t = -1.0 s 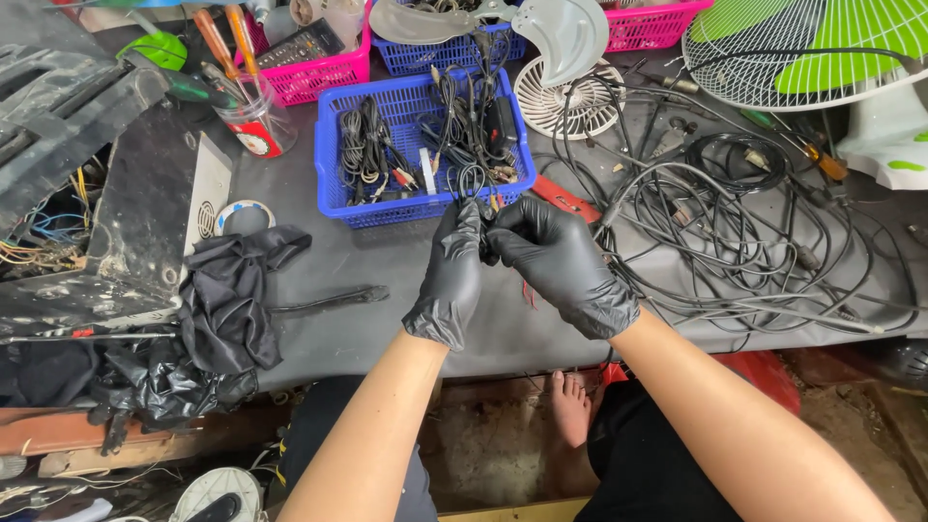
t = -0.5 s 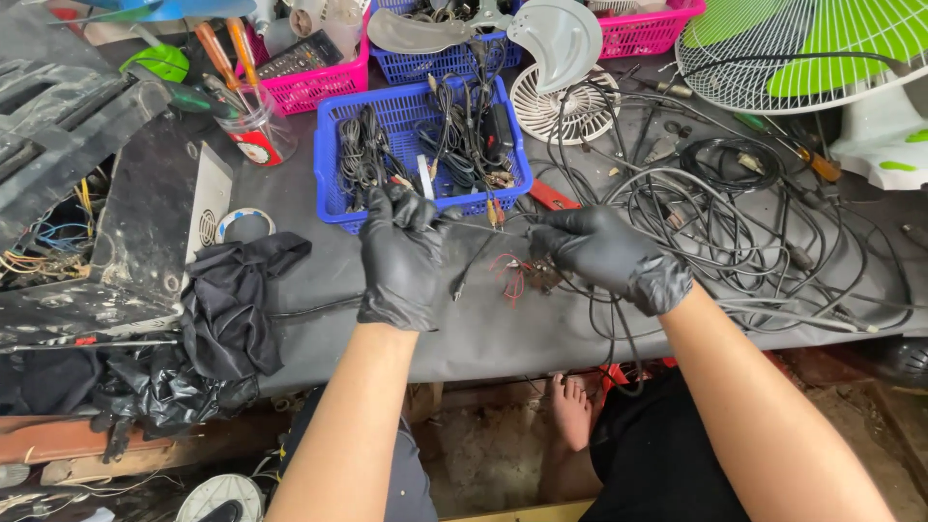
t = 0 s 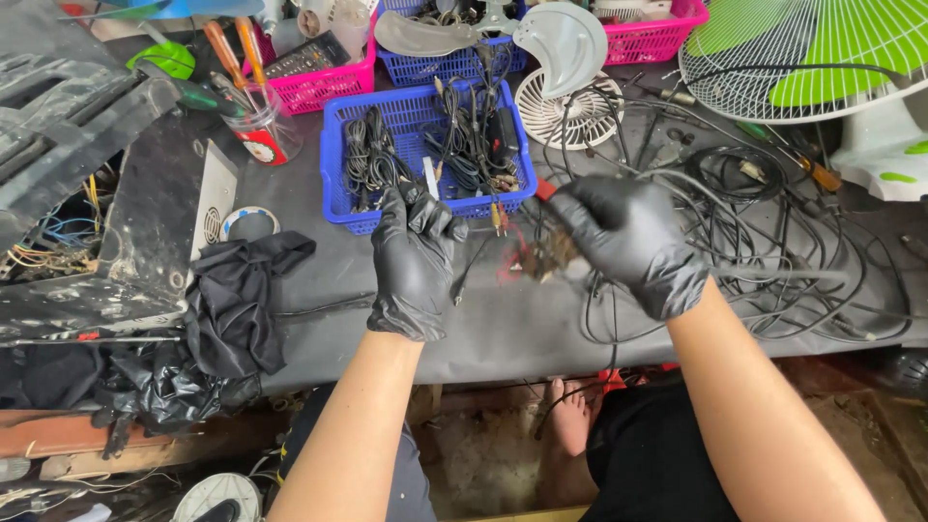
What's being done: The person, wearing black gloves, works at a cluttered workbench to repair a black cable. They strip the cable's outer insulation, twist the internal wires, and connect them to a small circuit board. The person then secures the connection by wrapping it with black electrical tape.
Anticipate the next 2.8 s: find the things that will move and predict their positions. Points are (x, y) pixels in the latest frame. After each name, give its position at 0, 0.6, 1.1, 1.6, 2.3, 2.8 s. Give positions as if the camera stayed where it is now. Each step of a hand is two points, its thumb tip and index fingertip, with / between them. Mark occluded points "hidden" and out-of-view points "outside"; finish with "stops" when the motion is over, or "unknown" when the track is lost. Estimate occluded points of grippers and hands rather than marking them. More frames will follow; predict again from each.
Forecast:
thin black cable: (432, 218) (429, 212) (486, 233) (506, 248) (532, 273) (523, 237)
small brown circuit board with red wires: (548, 255) (551, 274) stops
grey cable: (776, 274) (799, 369) stops
left hand: (397, 189)/(412, 205) (423, 191)/(433, 213) (467, 226)/(483, 226) (519, 258)/(514, 262) (537, 275)/(544, 274) (511, 272)/(521, 229)
right hand: (558, 195)/(557, 205) (470, 302)/(465, 294) (526, 229)/(514, 211) (520, 227)/(509, 220) (515, 236)/(535, 261) (546, 197)/(522, 215)

